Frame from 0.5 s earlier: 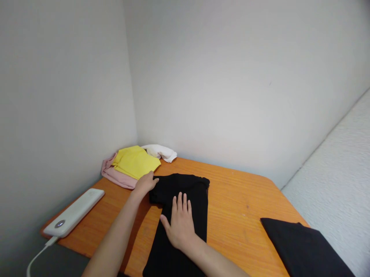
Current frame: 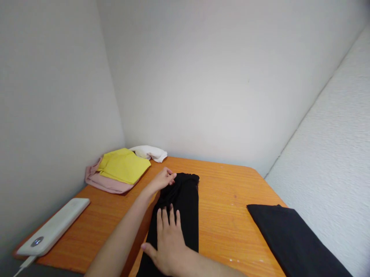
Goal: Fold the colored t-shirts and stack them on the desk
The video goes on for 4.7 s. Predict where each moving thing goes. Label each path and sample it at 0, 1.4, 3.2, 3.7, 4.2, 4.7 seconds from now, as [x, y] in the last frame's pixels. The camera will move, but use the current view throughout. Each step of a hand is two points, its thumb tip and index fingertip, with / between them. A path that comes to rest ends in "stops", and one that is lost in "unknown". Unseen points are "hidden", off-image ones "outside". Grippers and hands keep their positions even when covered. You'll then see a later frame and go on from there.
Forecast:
black t-shirt: [178, 227] outside [306, 240] outside stops
yellow t-shirt: [124, 165] [124, 165] [124, 165] [124, 164] [174, 224] [153, 253]
left hand: [174, 175]/[172, 176] outside/[177, 275] [228, 211]/[219, 200] [140, 174]/[135, 172] [159, 243]/[158, 252] [193, 245]/[185, 258]
right hand: [141, 246]/[158, 212] outside/[201, 274] [311, 266]/[299, 230] unknown

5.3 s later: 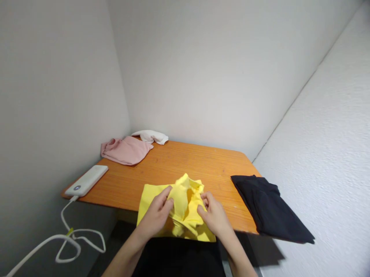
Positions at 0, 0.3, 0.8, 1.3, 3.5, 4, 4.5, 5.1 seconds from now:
yellow t-shirt: [179, 209] [175, 223] outside [215, 183] [189, 188] [184, 194] [182, 194] [179, 180]
left hand: [176, 202]/[178, 201] [143, 187]/[147, 180] [88, 205]/[84, 195] [143, 100]/[131, 97] unknown
right hand: [200, 209]/[199, 199] [252, 207]/[247, 199] unknown

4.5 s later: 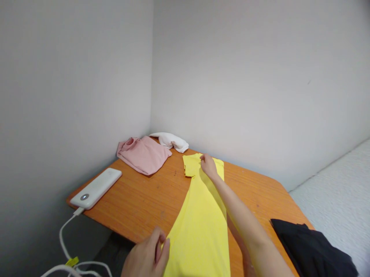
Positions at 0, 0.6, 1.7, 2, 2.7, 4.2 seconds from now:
yellow t-shirt: [201, 223] [201, 202] [214, 203] [217, 227] [218, 254] [216, 223]
right hand: [201, 160]/[199, 157] [195, 171]/[199, 164] [169, 243]/[171, 211] outside outside [224, 241]/[230, 241]

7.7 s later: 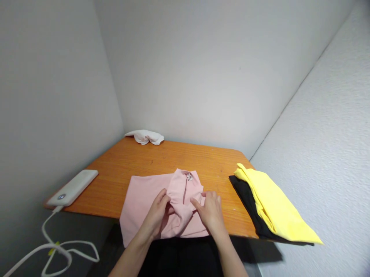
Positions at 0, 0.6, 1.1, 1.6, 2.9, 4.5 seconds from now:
pink t-shirt: [165, 204] [179, 243] hidden outside [178, 183] [185, 202]
left hand: [174, 198]/[170, 200] [115, 163]/[122, 164] [28, 82]/[54, 102] unknown
right hand: [196, 198]/[202, 197] [250, 163]/[246, 162] unknown

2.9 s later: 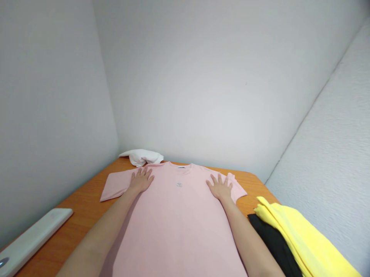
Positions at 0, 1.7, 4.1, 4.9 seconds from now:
pink t-shirt: [179, 227] [187, 259] [148, 246] [158, 225]
left hand: [153, 176]/[151, 170] outside outside [131, 176]/[127, 173]
right hand: [207, 181]/[212, 175] [255, 179]/[250, 175] [140, 173]/[141, 165] [142, 204]/[156, 189]

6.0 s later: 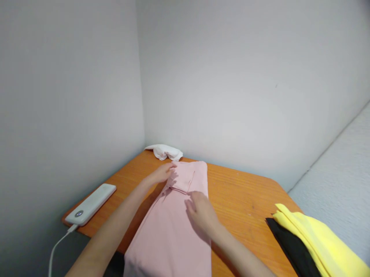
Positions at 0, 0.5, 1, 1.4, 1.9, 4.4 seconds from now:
pink t-shirt: [176, 223] [189, 230] [192, 238] outside [194, 240] [258, 191]
left hand: [177, 170]/[179, 167] [189, 181]/[189, 173] [137, 272]/outside outside [151, 211]/[163, 202] unknown
right hand: [186, 202]/[186, 194] [203, 193]/[204, 183] outside outside [255, 230]/[236, 223] [180, 159]/[182, 154]

